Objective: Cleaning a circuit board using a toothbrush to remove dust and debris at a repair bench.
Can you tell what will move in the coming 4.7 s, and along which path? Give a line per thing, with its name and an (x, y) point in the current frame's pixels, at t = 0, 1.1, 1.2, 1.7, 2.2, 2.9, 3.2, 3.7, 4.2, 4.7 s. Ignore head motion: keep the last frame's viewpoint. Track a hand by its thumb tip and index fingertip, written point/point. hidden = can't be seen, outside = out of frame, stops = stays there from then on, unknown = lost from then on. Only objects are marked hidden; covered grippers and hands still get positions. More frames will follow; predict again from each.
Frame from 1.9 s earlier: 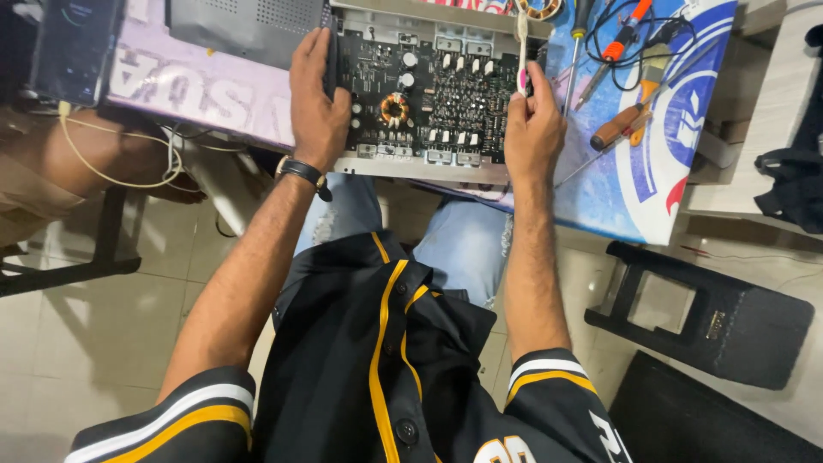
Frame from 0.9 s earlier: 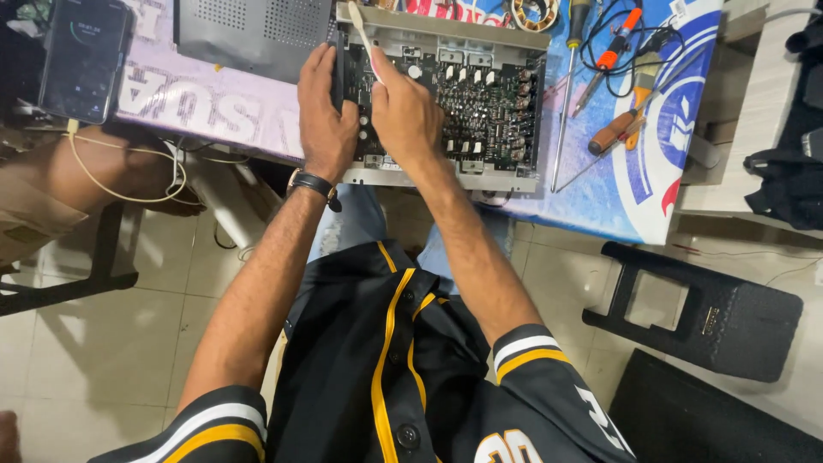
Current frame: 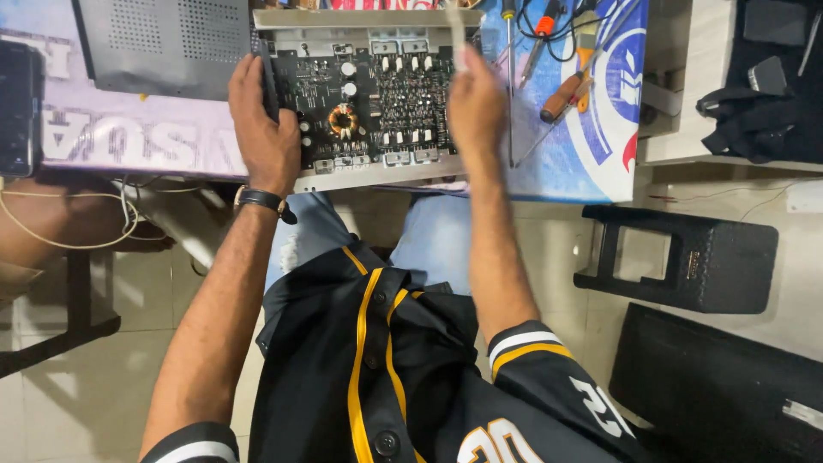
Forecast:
white and pink toothbrush: (459, 49) (514, 171) (496, 182) (460, 209) (423, 216) (330, 253) (356, 255) (424, 174) (389, 168) (512, 164)
amplifier circuit board in metal chassis: (375, 103) (381, 111) (382, 111) (382, 113) (382, 121) (385, 112) stops
right hand: (459, 74)/(462, 50) (515, 206)/(522, 178) (500, 214)/(500, 186) (470, 237)/(470, 210) (436, 236)/(433, 210) (353, 263)/(334, 244) (372, 262)/(360, 245) (428, 225)/(426, 199) (409, 172)/(398, 168) (532, 165)/(526, 161)

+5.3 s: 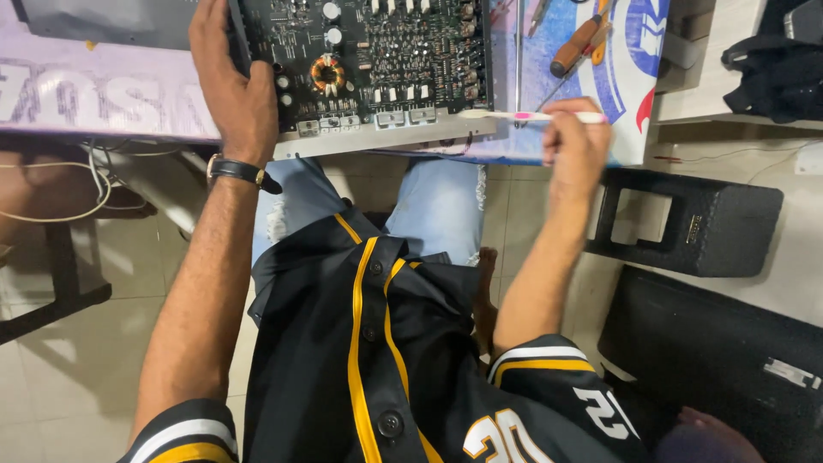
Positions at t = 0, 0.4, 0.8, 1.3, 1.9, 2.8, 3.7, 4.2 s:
white and pink toothbrush: (530, 117) (487, 109) (505, 109) (537, 93) (485, 124) (499, 147) (475, 97) (509, 138)
right hand: (547, 117)/(542, 112) (513, 113)/(507, 108) (523, 119)/(519, 112) (546, 106)/(548, 95) (494, 138)/(493, 134) (509, 161)/(505, 147) (484, 123)/(482, 105) (517, 160)/(514, 144)

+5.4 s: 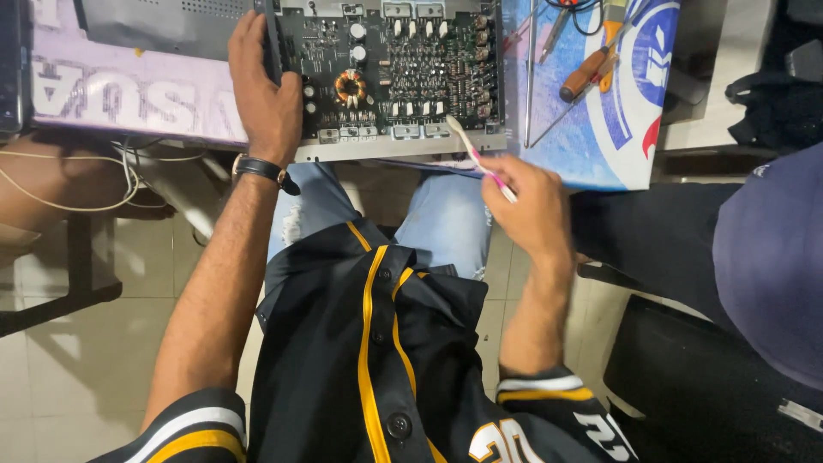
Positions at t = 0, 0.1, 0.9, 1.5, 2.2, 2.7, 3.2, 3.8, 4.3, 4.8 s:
white and pink toothbrush: (480, 159) (504, 165) (496, 146) (490, 172) (487, 130) hidden hidden (496, 131) (483, 157) (474, 93)
amplifier circuit board in metal chassis: (391, 75) (391, 76) (398, 66) (404, 72) (411, 66) (408, 64) (408, 62) (394, 64) stops
right hand: (490, 180)/(477, 159) (512, 188)/(506, 161) (503, 170)/(498, 145) (500, 191)/(495, 163) (491, 145)/(496, 121) unknown

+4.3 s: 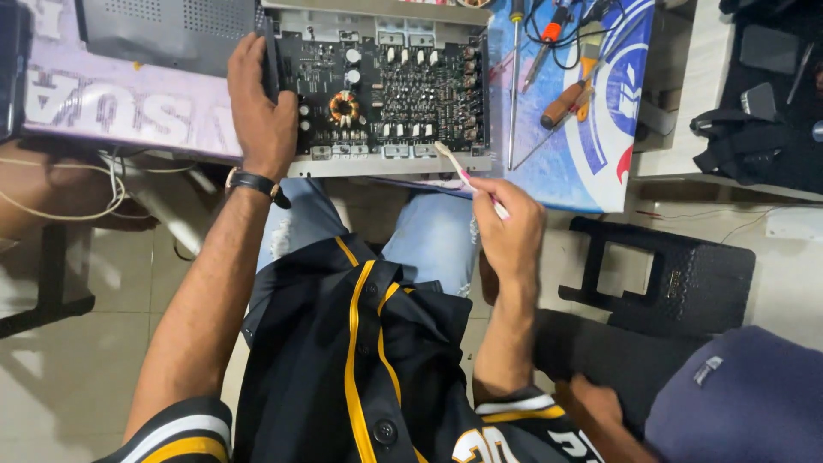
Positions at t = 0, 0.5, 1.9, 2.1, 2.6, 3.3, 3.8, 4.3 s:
white and pink toothbrush: (469, 181) (462, 121) (477, 129) (510, 150) (495, 54) (495, 55) (492, 47) (497, 66)
left hand: (282, 95)/(263, 42) (281, 96)/(262, 40) (284, 92)/(263, 37) (282, 94)/(263, 36) (284, 93)/(269, 31) (292, 88)/(276, 24) (289, 89)/(271, 25) (282, 83)/(262, 32)
right hand: (481, 190)/(469, 177) (466, 145)/(465, 123) (481, 150)/(480, 127) (512, 172)/(513, 150) (489, 89)/(495, 70) (484, 94)/(492, 72) (485, 93)/(491, 69) (494, 102)/(503, 80)

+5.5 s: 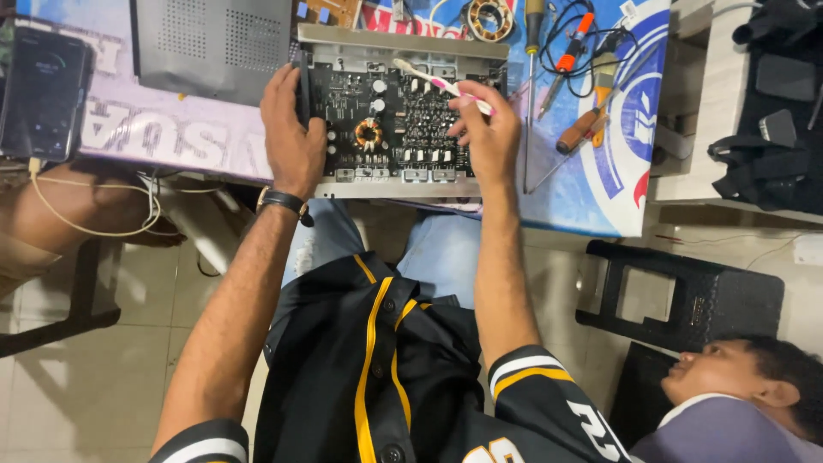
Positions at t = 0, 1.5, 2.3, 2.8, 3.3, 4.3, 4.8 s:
white and pink toothbrush: (444, 86) (496, 118) (493, 116) (492, 119) (490, 129) (489, 118) (484, 117)
right hand: (465, 102)/(463, 87) (508, 132)/(508, 123) (500, 142)/(498, 127) (498, 141)/(498, 128) (497, 152)/(497, 139) (493, 145)/(489, 134) (489, 142)/(491, 131)

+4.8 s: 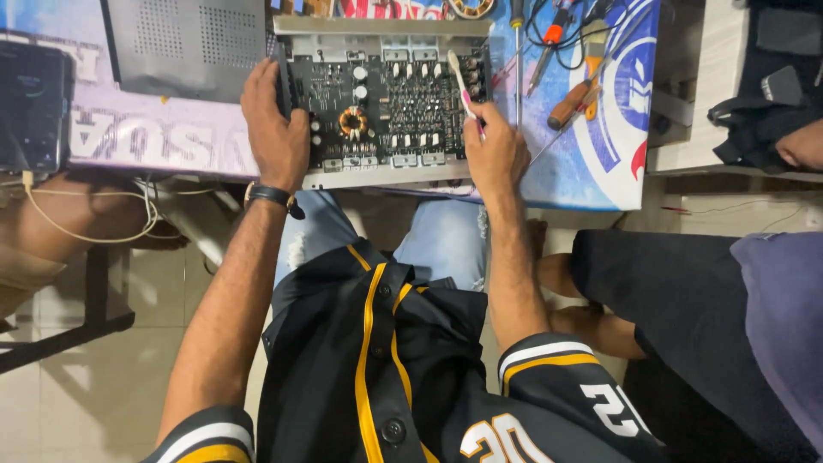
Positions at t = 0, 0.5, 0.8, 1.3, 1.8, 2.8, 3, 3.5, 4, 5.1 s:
white and pink toothbrush: (465, 96) (468, 106) (466, 97) (466, 107) (467, 111) (507, 106) (485, 76) (463, 84) stops
left hand: (294, 113)/(275, 63) (294, 113)/(275, 64) (293, 114)/(275, 64) (295, 108)/(276, 62) (294, 113)/(276, 64) (296, 113)/(274, 64) (293, 111)/(271, 64) (296, 109)/(271, 58) (312, 87)/(271, 49) (288, 110)/(268, 67)
right hand: (472, 122)/(474, 111) (473, 129)/(472, 119) (474, 121)/(473, 113) (472, 132)/(474, 121) (474, 133)/(470, 123) (511, 134)/(512, 115) (492, 109)/(494, 93) (470, 113)/(474, 99) (470, 107)/(472, 93) (470, 117)/(471, 101)

